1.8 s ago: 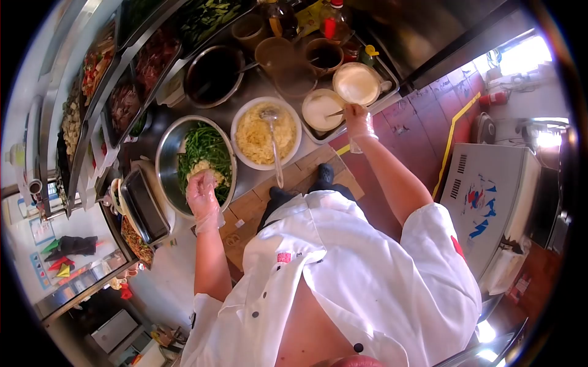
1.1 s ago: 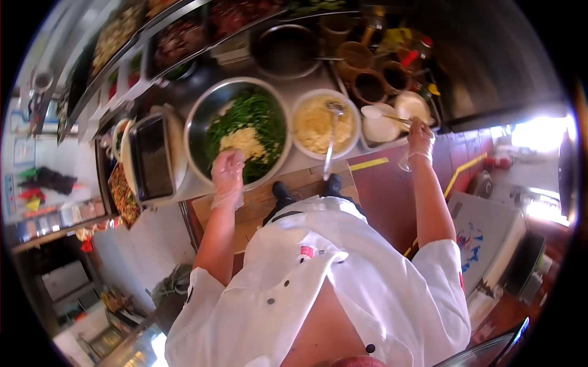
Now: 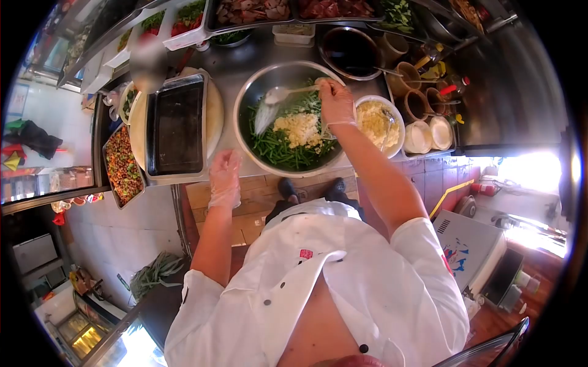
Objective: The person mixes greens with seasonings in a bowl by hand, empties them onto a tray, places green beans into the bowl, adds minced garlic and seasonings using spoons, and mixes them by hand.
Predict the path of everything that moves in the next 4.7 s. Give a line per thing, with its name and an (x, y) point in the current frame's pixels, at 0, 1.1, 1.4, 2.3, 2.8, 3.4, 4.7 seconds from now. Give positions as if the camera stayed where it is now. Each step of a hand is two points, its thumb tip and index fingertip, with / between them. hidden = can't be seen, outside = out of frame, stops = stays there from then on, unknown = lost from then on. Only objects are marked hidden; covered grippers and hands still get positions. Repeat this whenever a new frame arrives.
small metal seasoning spoon: (291, 92) (429, 142) (436, 144) (325, 117) (398, 115) (426, 144) (336, 105)
left hand: (237, 153)/(236, 153) (339, 145)/(334, 146) (349, 144)/(342, 144) (257, 159)/(255, 160) (264, 148)/(259, 146) (313, 132)/(308, 134) (265, 147)/(262, 146)
right hand: (322, 82)/(319, 82) (441, 143)/(438, 143) (451, 148)/(447, 148) (353, 114)/(349, 113) (417, 122)/(412, 124) (440, 147)/(438, 148) (355, 109)/(352, 104)

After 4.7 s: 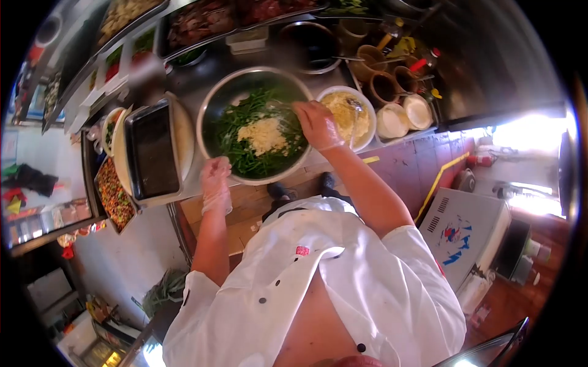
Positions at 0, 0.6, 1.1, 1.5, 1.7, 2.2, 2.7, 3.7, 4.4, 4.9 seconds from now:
small metal seasoning spoon: (283, 107) (429, 118) (422, 121) (425, 115) (409, 112) (293, 102) (353, 102) (425, 115) (263, 107) (362, 104)
left hand: (225, 160)/(223, 160) (283, 135)/(279, 137) (310, 136)/(306, 138) (290, 144)/(285, 142) (272, 148)/(268, 143) (214, 166)/(213, 165) (225, 157)/(224, 158) (282, 144)/(278, 144) (210, 168)/(210, 169) (223, 153)/(221, 153)
right hand: (302, 108)/(299, 103) (446, 121)/(445, 118) (444, 126)/(440, 126) (450, 122)/(447, 123) (437, 118)/(433, 120) (330, 97)/(329, 98) (372, 103)/(370, 101) (450, 124)/(445, 125) (286, 101)/(284, 100) (380, 111)/(380, 106)

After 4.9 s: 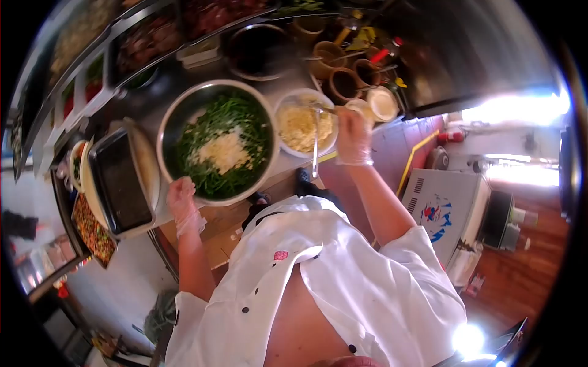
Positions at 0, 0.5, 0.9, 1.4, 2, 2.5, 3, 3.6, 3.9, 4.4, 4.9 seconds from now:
large steel mixing bowl: (218, 143) (218, 143) (218, 143) (217, 140) (267, 92) (292, 82) (294, 81) stops
green beans with minced garlic: (222, 148) (222, 148) (222, 148) (221, 146) (262, 104) (285, 94) (289, 95) stops
small metal seasoning spoon: (322, 107) (370, 116) stops
small metal sauce ladle: hidden (395, 68) (390, 68) (383, 68) (382, 73) (383, 75) (392, 69) (383, 69) (390, 78) (392, 75) (371, 59)
left hand: (187, 180)/(185, 179) (254, 158)/(253, 157) (268, 196)/(268, 198) (217, 190)/(216, 189) (235, 130)/(232, 128) (271, 107)/(261, 107) (274, 107)/(265, 108) (274, 108)/(266, 108) (275, 106)/(266, 107) (276, 106)/(267, 106) (280, 105)/(272, 103)
right hand: (342, 116)/(341, 111) (407, 102)/(411, 98) (388, 64)/(390, 62) (382, 70)/(380, 74) (383, 75)/(377, 86) (395, 73)/(387, 81) (407, 68)/(402, 70) (404, 83)/(397, 80) (398, 82)/(395, 84) (403, 74)/(398, 78) (390, 82)/(386, 71)

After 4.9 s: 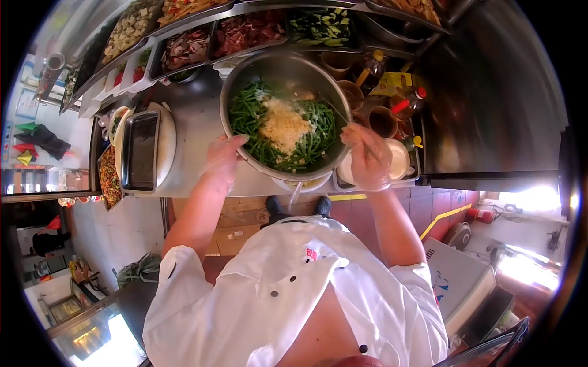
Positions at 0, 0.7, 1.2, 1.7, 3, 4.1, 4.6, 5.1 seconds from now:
large steel mixing bowl: (286, 116) (288, 116) (287, 116) (286, 115) (285, 116) (285, 116) (261, 137) (212, 157)
green beans with minced garlic: (282, 126) (287, 124) (284, 125) (282, 125) (284, 126) (285, 126) (271, 148) (214, 166)
small metal sauce ladle: (327, 107) (391, 134) (404, 129) (336, 114) (395, 127) (334, 130) (407, 128) hidden
left hand: (244, 136)/(243, 133) (245, 135)/(243, 133) (245, 136)/(244, 131) (244, 135)/(245, 133) (244, 136)/(244, 133) (242, 136)/(242, 137) (218, 181)/(217, 176) (185, 199)/(184, 194)
right hand: (354, 137)/(353, 124) (399, 141)/(398, 140) (426, 132)/(420, 132) (356, 153)/(352, 143) (421, 129)/(416, 130) (355, 156)/(351, 144) (419, 140)/(416, 135) (419, 142)/(424, 139)

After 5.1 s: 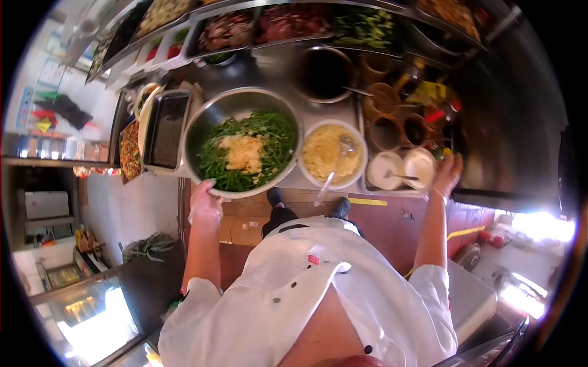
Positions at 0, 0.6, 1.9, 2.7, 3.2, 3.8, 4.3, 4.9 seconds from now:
large steel mixing bowl: (243, 142) (242, 130) stops
green beans with minced garlic: (245, 151) (213, 138) (224, 122) (232, 126) (218, 122) (227, 121) (233, 127) (228, 123)
left hand: (211, 181)/(210, 176) (189, 145)/(191, 145) (222, 126)/(225, 126) (228, 133)/(238, 136) (204, 116)/(208, 113) (226, 121)/(226, 119) (216, 128)/(226, 138) (207, 115)/(210, 113)
right hand: (450, 154)/(455, 152) (227, 114)/(249, 108) (228, 119)/(240, 124) (238, 125)/(234, 134) (218, 128)/(242, 123) (222, 118)/(257, 126) (251, 121)/(255, 131) (246, 118)/(269, 109)

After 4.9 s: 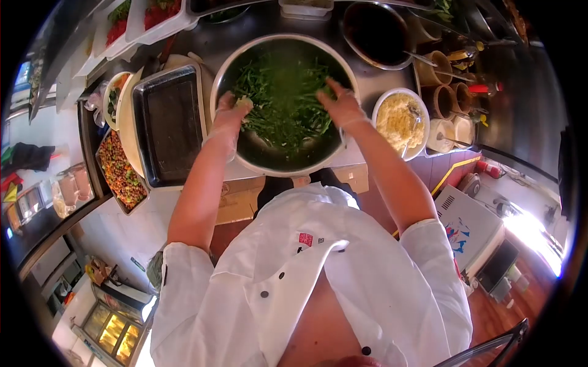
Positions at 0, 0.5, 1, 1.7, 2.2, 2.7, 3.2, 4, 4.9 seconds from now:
left hand: (255, 98)/(245, 92) (252, 88)/(240, 85) (270, 73)/(247, 76) (274, 93)/(258, 91) (267, 95)/(264, 104) (274, 78)/(255, 75) (283, 86)/(252, 85) (270, 95)/(249, 104) (285, 100)/(273, 93)
right hand: (316, 96)/(335, 79) (303, 80)/(324, 68) (312, 65)/(320, 77) (277, 118)/(299, 105) (282, 77)/(292, 82) (295, 89)/(314, 89) (301, 71)/(310, 83) (321, 96)/(315, 110) (294, 94)/(309, 93)

